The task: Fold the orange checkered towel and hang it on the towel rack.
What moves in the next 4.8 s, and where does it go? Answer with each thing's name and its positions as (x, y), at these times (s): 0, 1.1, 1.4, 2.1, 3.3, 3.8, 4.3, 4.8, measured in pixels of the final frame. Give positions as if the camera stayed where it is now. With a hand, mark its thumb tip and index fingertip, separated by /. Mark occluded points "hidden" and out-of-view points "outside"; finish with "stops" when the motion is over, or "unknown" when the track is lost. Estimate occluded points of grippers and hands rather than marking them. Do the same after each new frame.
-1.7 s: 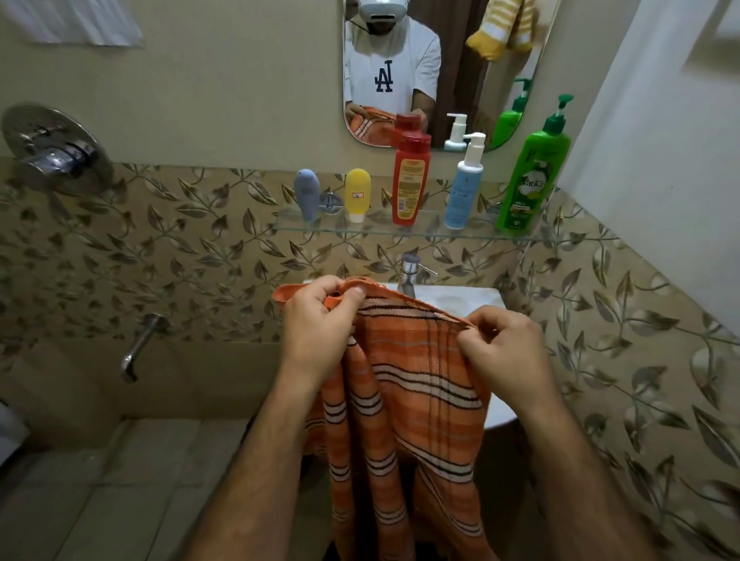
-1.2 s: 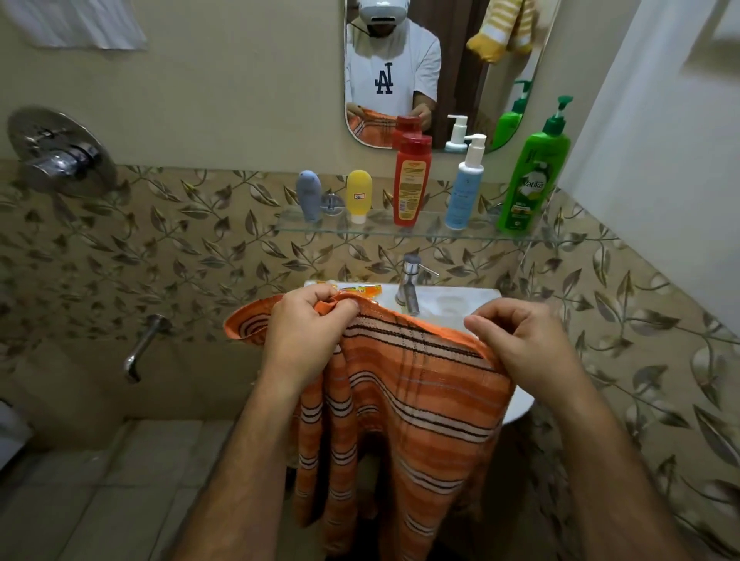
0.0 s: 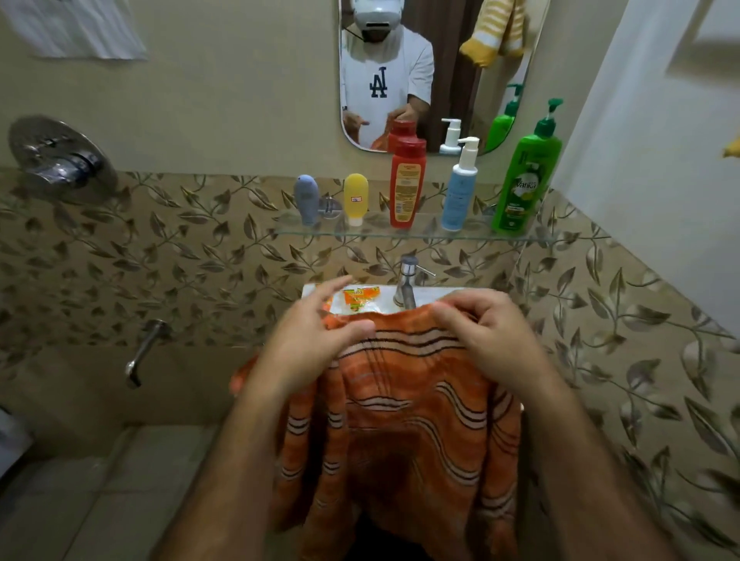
orange checkered towel: (395, 422) (401, 403) (406, 420) (413, 403) (436, 415) (425, 457) (416, 450) (408, 448)
left hand: (376, 321)/(357, 274) (388, 328)/(374, 295) (407, 312)/(408, 325) (375, 304)/(367, 327) (381, 304)/(403, 314) (413, 309)/(446, 327) (401, 296)/(432, 317) (401, 297)/(426, 311)
right hand: (429, 302)/(421, 317) (442, 294)/(434, 301) (417, 308)/(415, 314) (494, 332)/(506, 325) (505, 266)/(538, 263) (411, 335)/(431, 332) (397, 349)/(400, 325) (396, 355)/(404, 351)

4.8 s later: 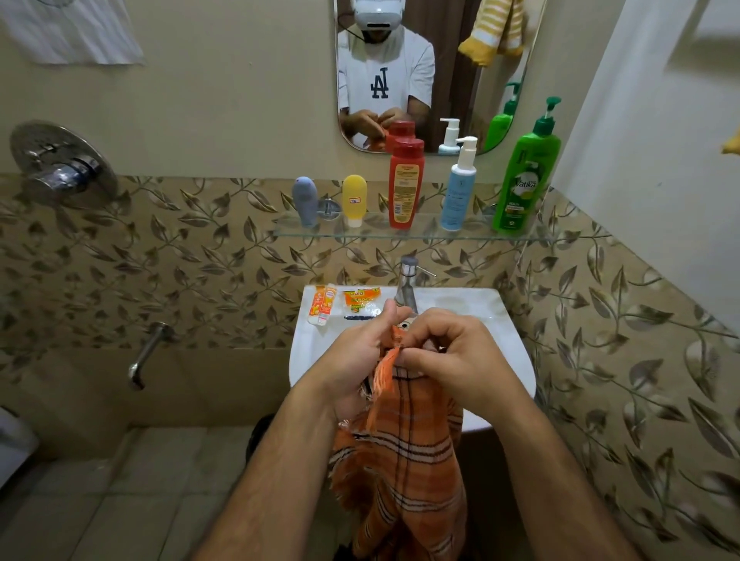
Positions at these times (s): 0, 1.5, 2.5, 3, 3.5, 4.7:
orange checkered towel: (405, 451) (373, 416) (377, 429) (355, 496) outside (287, 553)
left hand: (397, 300)/(423, 312) (378, 282)/(389, 302) (386, 291)/(398, 309) (395, 302)/(403, 328) (440, 386)/(441, 414) (313, 285)/(329, 317)
right hand: (392, 358)/(400, 353) (391, 324)/(404, 321) (399, 323)/(410, 316) (397, 390)/(396, 405) (434, 482)/(438, 487) (349, 424)/(359, 385)

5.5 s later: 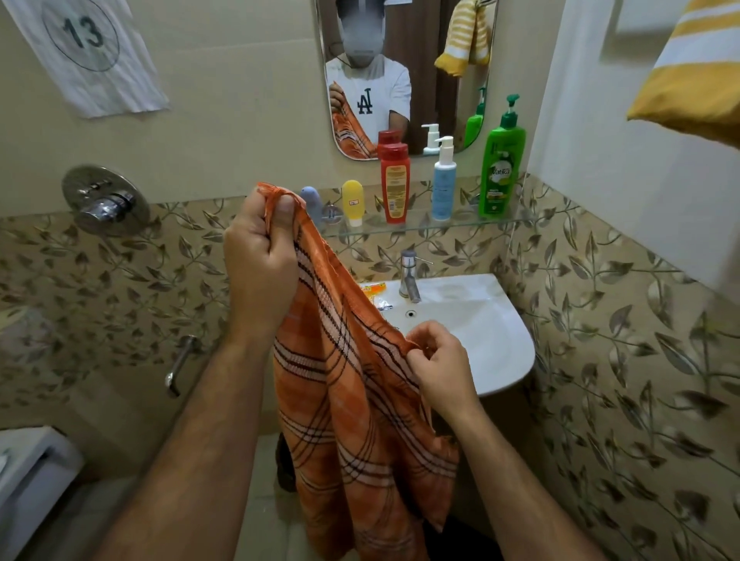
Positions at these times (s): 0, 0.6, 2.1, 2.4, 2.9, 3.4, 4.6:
orange checkered towel: (353, 393) (337, 391) (398, 424) (370, 424) (368, 440) (362, 435) (348, 426)
left hand: (286, 195)/(297, 222) (291, 175)/(307, 200) (324, 315)/(311, 311) (328, 303)/(331, 303) (386, 322)/(382, 322) (360, 291)/(347, 309) (340, 269)/(330, 292)
right hand: (412, 353)/(404, 347) (362, 366)/(368, 360) (427, 333)/(432, 340) (433, 328)/(430, 338) (389, 325)/(387, 329) (397, 387)/(414, 377) (383, 395)/(381, 393)

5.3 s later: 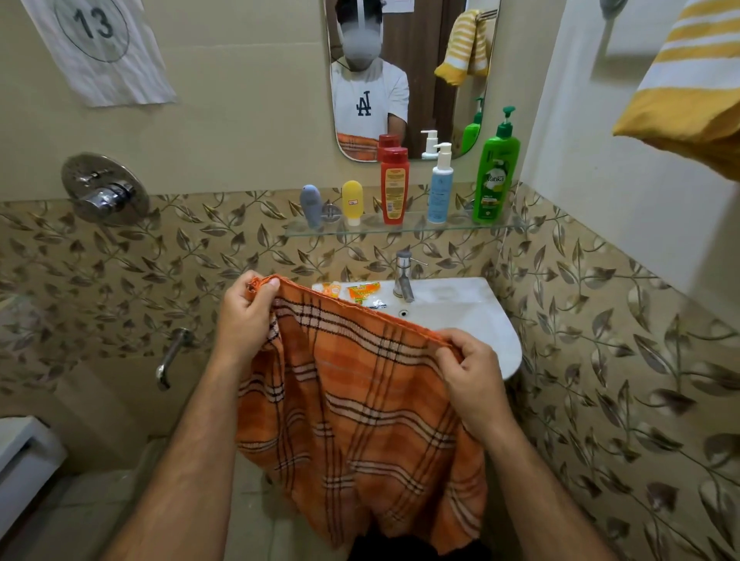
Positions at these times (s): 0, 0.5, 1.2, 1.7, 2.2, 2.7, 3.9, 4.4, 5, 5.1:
orange checkered towel: (364, 411) (388, 413) (394, 417) (388, 441) (387, 442) (395, 434) (413, 432) (390, 454) (407, 440) (418, 440)
left hand: (274, 279)/(272, 299) (306, 321)/(310, 330) (327, 318)/(336, 331) (378, 325)/(390, 327) (387, 330)/(392, 332) (332, 310)/(337, 314) (330, 296)/(346, 312) (397, 303)/(406, 325) (396, 338)/(387, 314) (392, 339)/(385, 316)
right hand: (437, 347)/(420, 344) (440, 305)/(444, 314) (430, 313)/(441, 328) (386, 327)/(391, 336) (392, 336)/(391, 338) (428, 392)/(437, 385) (468, 289)/(451, 297) (401, 357)/(401, 329) (439, 344)/(443, 350) (440, 344)/(445, 349)

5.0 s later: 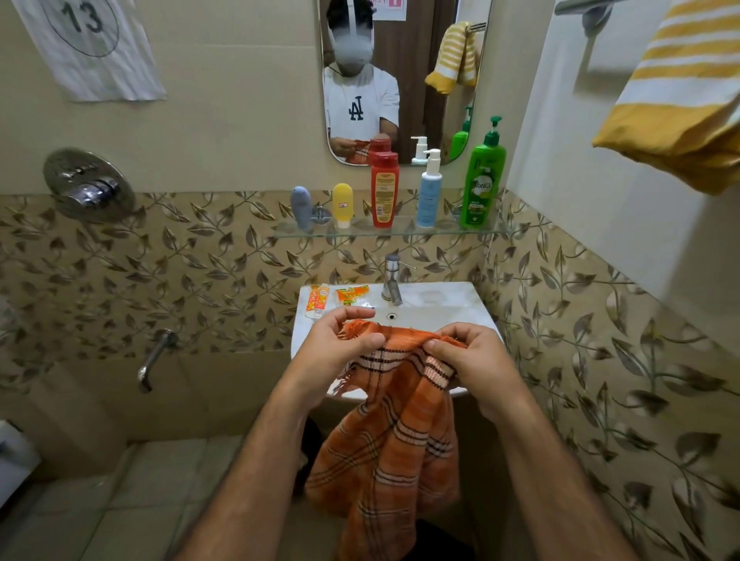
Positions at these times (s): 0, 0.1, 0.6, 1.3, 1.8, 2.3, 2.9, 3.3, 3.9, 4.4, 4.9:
orange checkered towel: (393, 440) (404, 439) (425, 438) (382, 444) (397, 449) (398, 457) (381, 427) (376, 410) (384, 416) (394, 433) (363, 434)
left hand: (384, 339)/(376, 315) (380, 339)/(374, 317) (384, 337)/(383, 334) (396, 328)/(391, 326) (397, 333)/(397, 336) (409, 342)/(413, 340) (349, 288)/(355, 296) (312, 269)/(320, 276) (290, 286)/(299, 291) (297, 304)/(305, 307) (271, 312)/(275, 317)
right hand: (426, 345)/(430, 351) (427, 345)/(432, 350) (436, 349)/(439, 354) (428, 356)/(406, 342) (397, 345)/(401, 358) (406, 342)/(412, 361) (400, 416)/(412, 421) (432, 440)/(441, 440) (475, 368)/(486, 396) (507, 383)/(502, 389) (501, 399)/(507, 405)

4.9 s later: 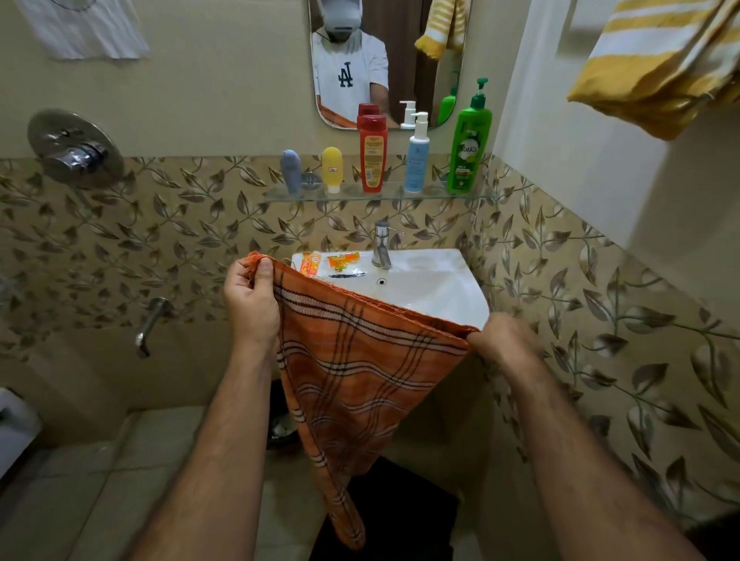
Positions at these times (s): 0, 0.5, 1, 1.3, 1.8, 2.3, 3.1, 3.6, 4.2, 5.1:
orange checkered towel: (353, 370) (344, 396) (347, 375) (348, 360) (381, 309) (404, 320) (443, 285) (445, 270) (446, 310) (426, 311)
left hand: (265, 259)/(270, 262) (226, 303)/(230, 301) (226, 254)/(229, 257) (217, 239)/(220, 242) (232, 177)/(237, 181) (269, 147)/(283, 155) (333, 220)/(405, 231) (424, 240)/(435, 235) (429, 191)/(458, 202) (337, 183)/(356, 190)
right hand: (479, 342)/(484, 347) (463, 311)/(429, 306) (468, 265)/(450, 268) (451, 264)/(455, 264) (496, 180)/(479, 193) (464, 216)/(464, 210) (488, 87)/(460, 100) (526, 107)/(498, 115) (455, 142)/(454, 161) (510, 185)/(477, 190)

